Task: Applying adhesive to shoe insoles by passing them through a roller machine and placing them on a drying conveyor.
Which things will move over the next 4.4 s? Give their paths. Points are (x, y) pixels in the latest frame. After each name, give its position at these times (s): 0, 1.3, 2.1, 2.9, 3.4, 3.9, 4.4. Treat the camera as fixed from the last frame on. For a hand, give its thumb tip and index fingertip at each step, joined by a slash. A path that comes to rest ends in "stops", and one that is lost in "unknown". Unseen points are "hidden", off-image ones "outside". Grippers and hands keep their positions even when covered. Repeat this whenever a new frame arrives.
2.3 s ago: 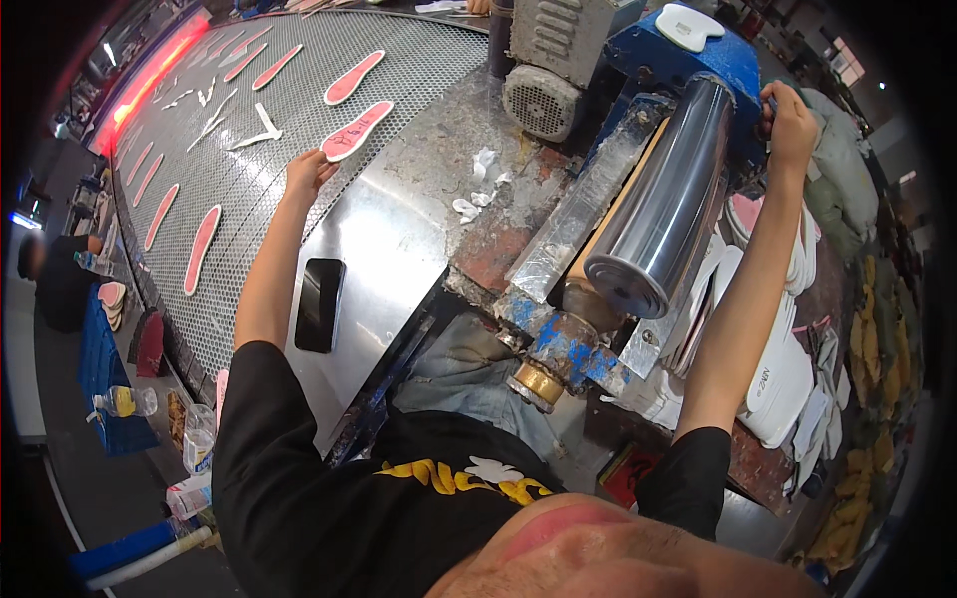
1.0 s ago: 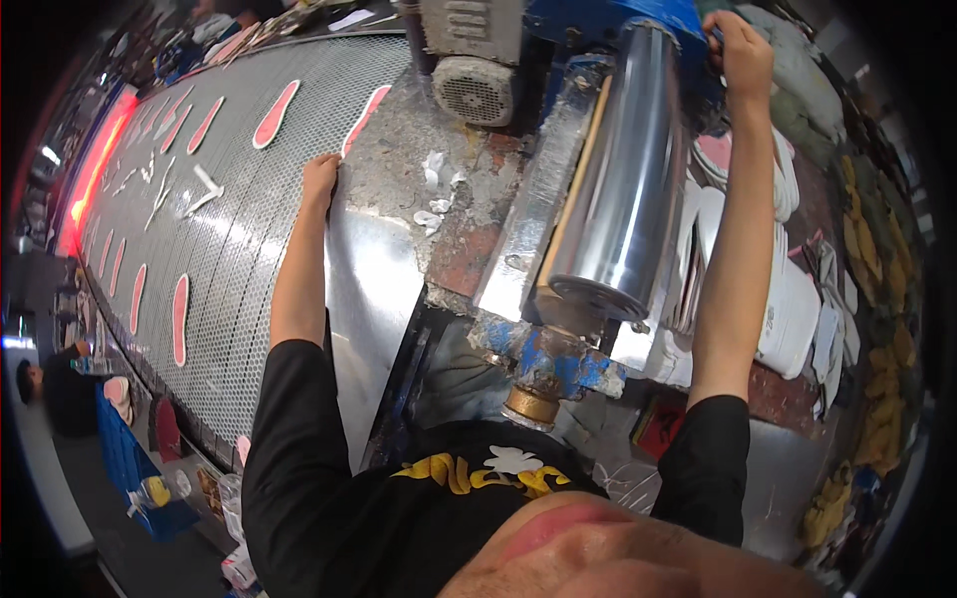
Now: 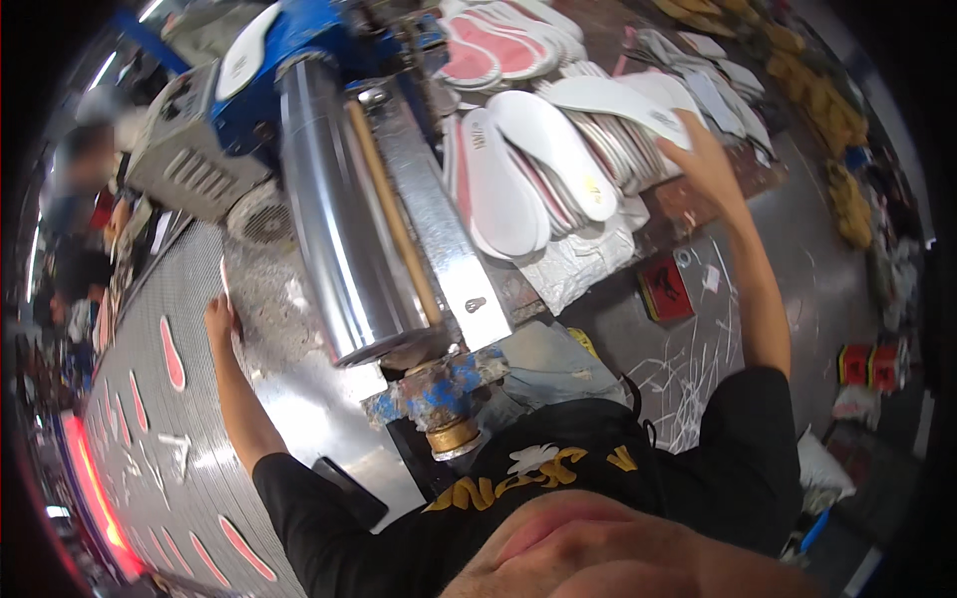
pink and white insole with dark writing: (226, 280) (214, 318) stops
pink and white insole: (616, 102) (249, 296) (284, 565) outside (272, 573) (242, 566) (242, 566)
pink and white insole: (247, 49) (247, 49) (247, 49) (247, 49) (247, 49) (247, 49) (271, 23)
left hand: (216, 295)/(215, 300) (292, 314)/(275, 256) (307, 532)/(311, 522) (313, 491)/(302, 494) (271, 489)/(261, 491) (258, 452)/(267, 456) (322, 355)/(327, 378)
right hand: (661, 142)/(673, 115) outside outside outside outside outside (283, 16)/(288, 1)

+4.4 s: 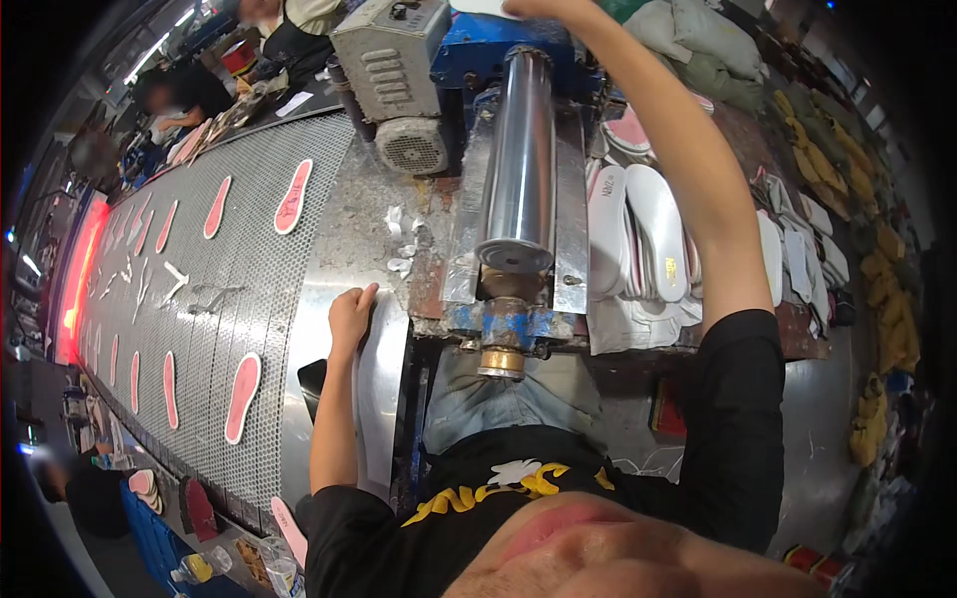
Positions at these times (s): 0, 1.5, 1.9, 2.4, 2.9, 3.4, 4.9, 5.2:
pink and white insole: (483, 6) (337, 197) (300, 227) (270, 284) (301, 231) (314, 208) hidden hidden
left hand: (366, 291)/(357, 313) (294, 248)/(353, 228) (252, 270)/(316, 241) (232, 308)/(254, 313) (281, 265)/(287, 260) (303, 247)/(306, 246) (312, 192)/(310, 208) (313, 192)/(308, 204)
right hand: (495, 7)/outside (573, 11)/(564, 19) (570, 11)/(558, 23) (572, 11)/(560, 23) (576, 14)/(562, 25) (578, 13)/(564, 21) (670, 224)/(695, 217) (651, 280)/(678, 266)

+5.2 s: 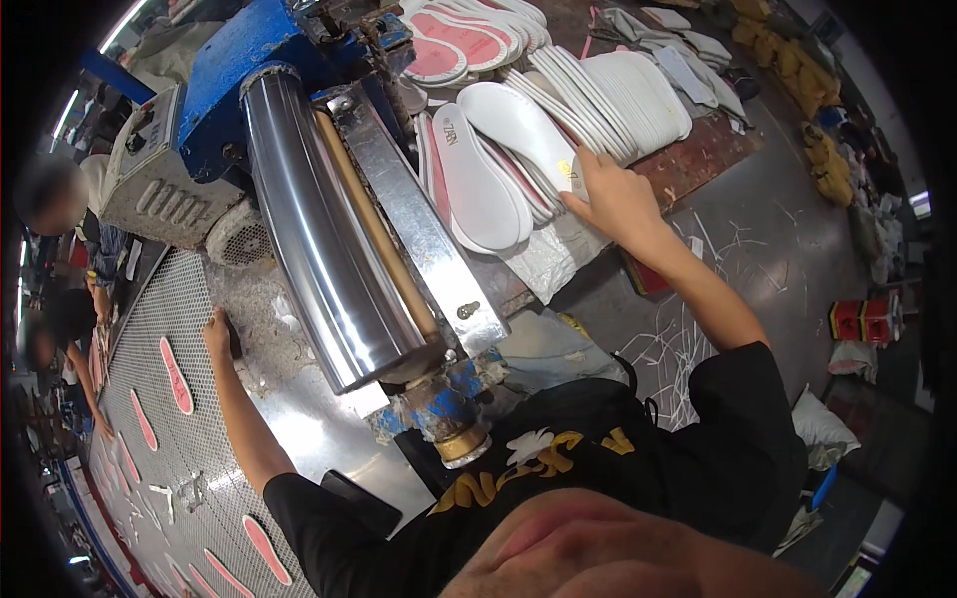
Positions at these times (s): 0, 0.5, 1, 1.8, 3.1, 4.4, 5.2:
pink and white insole with logo: (523, 135) (544, 133) (543, 99) (273, 251) (289, 429) (309, 537) (309, 537)
left hand: (221, 302)/(225, 313) (194, 302)/(196, 293) (205, 283)/(214, 291) (281, 318)/(241, 242) (274, 442)/(278, 402) (299, 492)/(314, 492) (316, 414)/(338, 430)
right hand: (576, 194)/(597, 165) (585, 186)/(604, 153) (628, 123)/(626, 98) (435, 217)/(404, 186) outside outside (529, 7)/(552, 1)

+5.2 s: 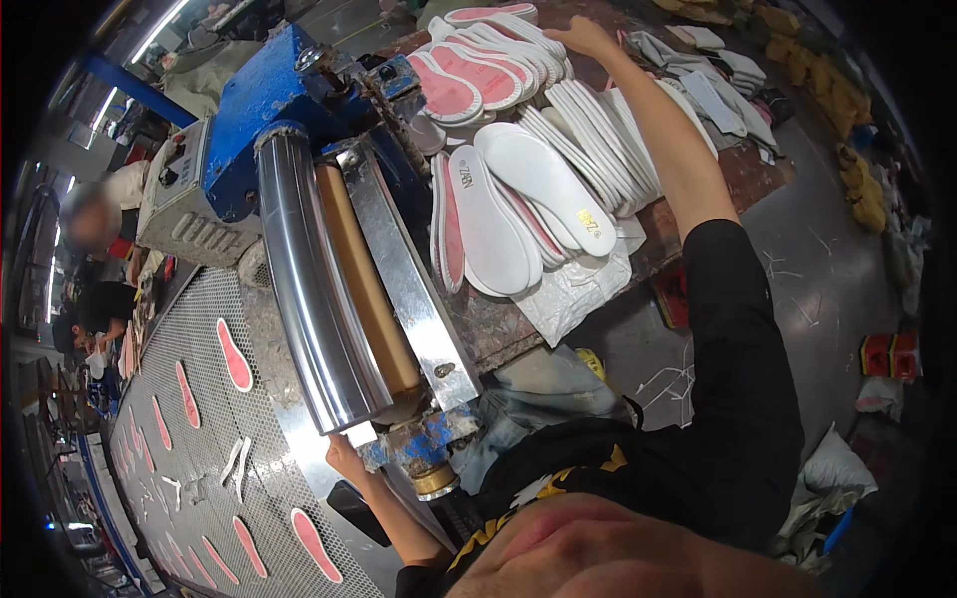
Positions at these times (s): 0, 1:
right hand: (547, 32)/(571, 24) (484, 58)/(504, 42)

